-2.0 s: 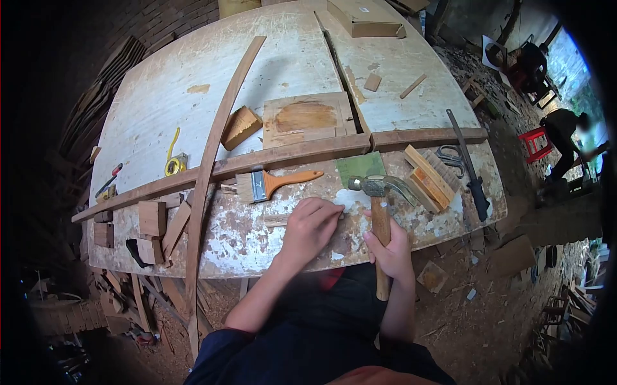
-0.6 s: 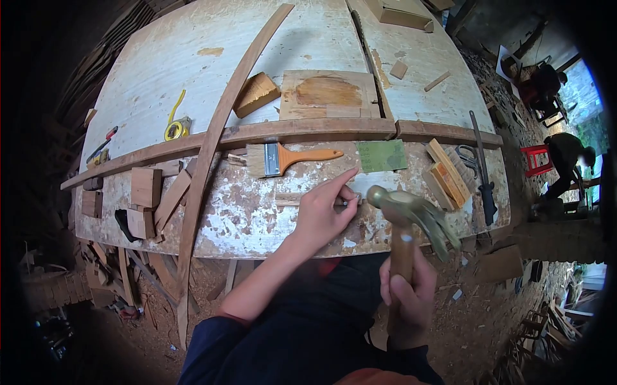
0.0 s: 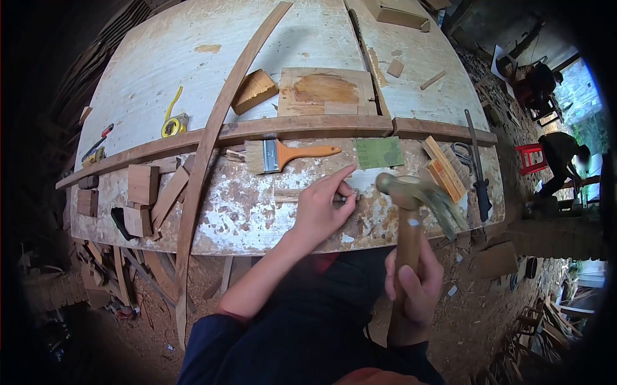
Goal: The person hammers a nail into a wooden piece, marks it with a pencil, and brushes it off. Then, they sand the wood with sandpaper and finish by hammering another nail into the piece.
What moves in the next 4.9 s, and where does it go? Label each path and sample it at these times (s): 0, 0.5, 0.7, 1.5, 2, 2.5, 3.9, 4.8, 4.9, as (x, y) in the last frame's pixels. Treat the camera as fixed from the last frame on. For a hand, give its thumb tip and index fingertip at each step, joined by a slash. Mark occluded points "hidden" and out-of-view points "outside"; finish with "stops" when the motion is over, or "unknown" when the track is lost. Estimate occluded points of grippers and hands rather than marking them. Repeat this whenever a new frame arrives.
claw hammer with wooden handle: (410, 231) (419, 240) (391, 228) (413, 236) (399, 231) (407, 199) (380, 195) (372, 198) (374, 197)
left hand: (351, 197)/(354, 166) (350, 196)/(353, 164) (352, 196)/(354, 163) (349, 199)/(351, 166) (350, 198)/(352, 163) (360, 193)/(354, 176) (359, 208)/(355, 194) (352, 209)/(352, 198) (352, 208)/(350, 198)
right hand: (400, 265)/(404, 221) (405, 279)/(409, 224) (387, 259)/(388, 222) (403, 274)/(402, 230) (394, 262)/(397, 220) (403, 209)/(404, 185) (370, 203)/(382, 177) (363, 211)/(375, 179) (364, 210)/(376, 179)

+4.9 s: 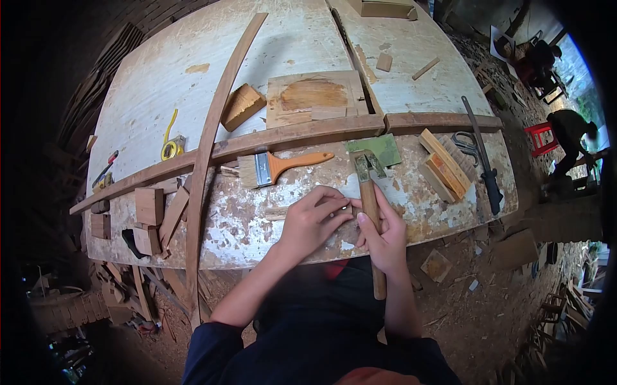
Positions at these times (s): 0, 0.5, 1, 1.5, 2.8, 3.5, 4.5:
claw hammer with wooden handle: (369, 201) (367, 204) (366, 205) (365, 208) (363, 211) (371, 204) (386, 200)
left hand: (348, 215)/(344, 205) (347, 218)/(340, 211) (347, 216)/(340, 210) (347, 215)/(345, 207) (348, 216)/(346, 208) (356, 212)/(349, 198) (320, 222)/(318, 203)
right hand: (360, 216)/(371, 181) (357, 221)/(368, 189) (357, 224)/(368, 190) (355, 224)/(366, 193) (353, 226)/(365, 195) (364, 219)/(372, 189) (381, 212)/(382, 188)

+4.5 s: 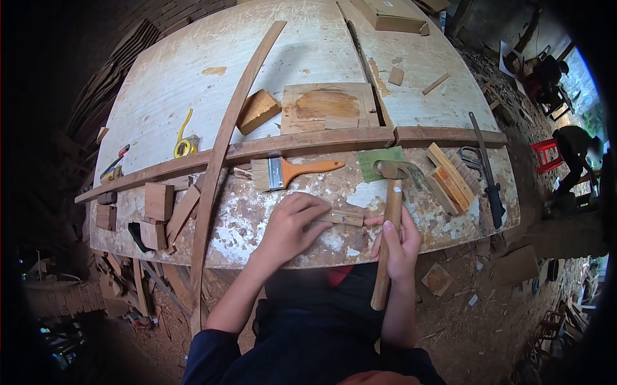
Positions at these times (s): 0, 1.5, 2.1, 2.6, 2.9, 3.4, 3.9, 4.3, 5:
claw hammer with wooden handle: (392, 209) (390, 210) (391, 210) (391, 210) (390, 209) (392, 208) (420, 172) (414, 167) (419, 171)
left hand: (328, 227)/(328, 208) (324, 204)/(331, 200) (326, 207)/(335, 197) (341, 212)/(343, 203) (341, 214)/(343, 205) (327, 204)/(330, 191) (314, 225)/(312, 206) (308, 227)/(301, 209) (296, 231)/(292, 212)
right hand: (388, 220)/(389, 197) (382, 225)/(387, 198) (383, 226)/(388, 198) (383, 226)/(387, 198) (383, 225)/(387, 197) (388, 228)/(394, 197) (412, 181)/(426, 152) (415, 182)/(417, 158) (331, 174)/(333, 161)

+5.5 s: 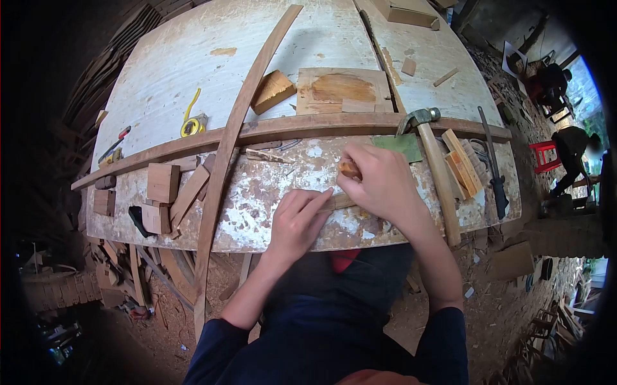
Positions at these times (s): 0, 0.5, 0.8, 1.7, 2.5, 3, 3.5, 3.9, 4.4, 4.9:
small wooden strip: (335, 202) (352, 192) (347, 196) (360, 184) (360, 176) (359, 183) (358, 190) (362, 184) (353, 182) (353, 184)
paintbrush with orange handle: (347, 170) (335, 206) (361, 195) (350, 223) (346, 220) (362, 192) (382, 176) (345, 221) (368, 188) (361, 188)
left hand: (326, 212)/(330, 191) (336, 216)/(332, 195) (338, 211)/(316, 168) (340, 216)/(334, 182) (338, 217)/(329, 187) (339, 216)/(330, 187) (338, 217)/(334, 191) (339, 214)/(335, 196) (324, 203)/(326, 193) (329, 209)/(332, 192)
right hand: (344, 167)/(349, 159) (333, 206)/(338, 192) (357, 209)/(356, 195) (365, 239)/(362, 231) (359, 235)/(356, 225) (364, 213)/(360, 199) (390, 203)/(388, 191) (367, 249)/(356, 235) (378, 218)/(376, 208) (364, 216)/(366, 203)

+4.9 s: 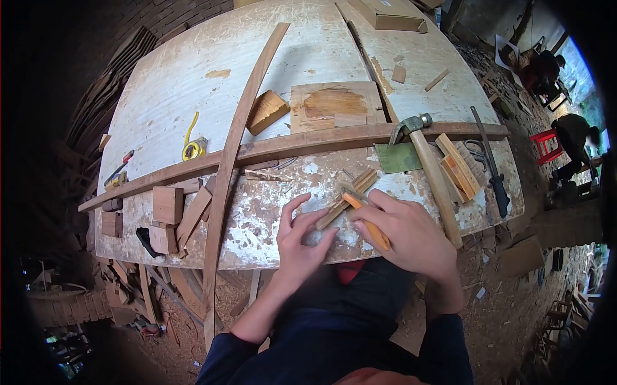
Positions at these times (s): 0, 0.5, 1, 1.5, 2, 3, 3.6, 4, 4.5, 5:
small wooden strip: (347, 198) (333, 185) (326, 185) (315, 190) (311, 192) (315, 195) (313, 193) (325, 196) (334, 198) (328, 197)
paintbrush with orange handle: (354, 202) (335, 207) (345, 180) (326, 189) (320, 189) (328, 177) (324, 208) (342, 204) (389, 209) (382, 203)
small metal nail: hidden hidden hidden hidden hidden hidden (330, 173) (352, 179) hidden hidden
left hand: (326, 223)/(327, 207) (319, 217)/(309, 200) (316, 219)/(305, 201) (308, 222)/(302, 205) (310, 228)/(301, 207) (315, 230)/(306, 207) (313, 222)/(315, 211) (311, 223)/(319, 216) (318, 224)/(322, 239) (310, 225)/(297, 240)
right hand: (358, 228)/(359, 216) (343, 237)/(340, 226) (358, 213)/(350, 201) (330, 208)/(324, 195) (329, 205)/(330, 201) (334, 206)/(333, 198) (339, 235)/(333, 226) (357, 230)/(353, 222) (412, 241)/(397, 229) (418, 213)/(415, 197)

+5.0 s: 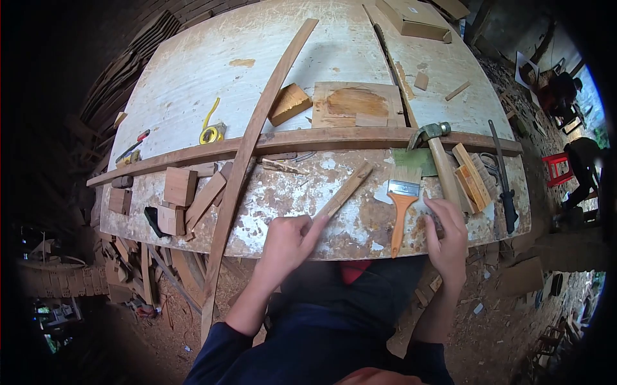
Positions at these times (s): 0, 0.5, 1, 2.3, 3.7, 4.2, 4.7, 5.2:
small wooden strip: (344, 193) (345, 194) (344, 193) (358, 190) (362, 192) (361, 185) stops
green sandpaper sheet: (415, 162) (413, 161) (413, 148) (361, 187) (375, 189) (358, 198) (355, 202) (351, 203)
left hand: (323, 219)/(308, 234) (328, 224)/(316, 206) (328, 227)/(320, 212) (340, 220)/(321, 182) (344, 220)/(334, 192) (344, 222)/(333, 194) stops
right hand: (430, 218)/(429, 202) (428, 179)/(427, 170) (431, 168)/(435, 166) (361, 220)/(348, 195) (368, 222)/(362, 195) (361, 224)/(355, 197) (353, 233)/(347, 206) (350, 233)/(344, 208)

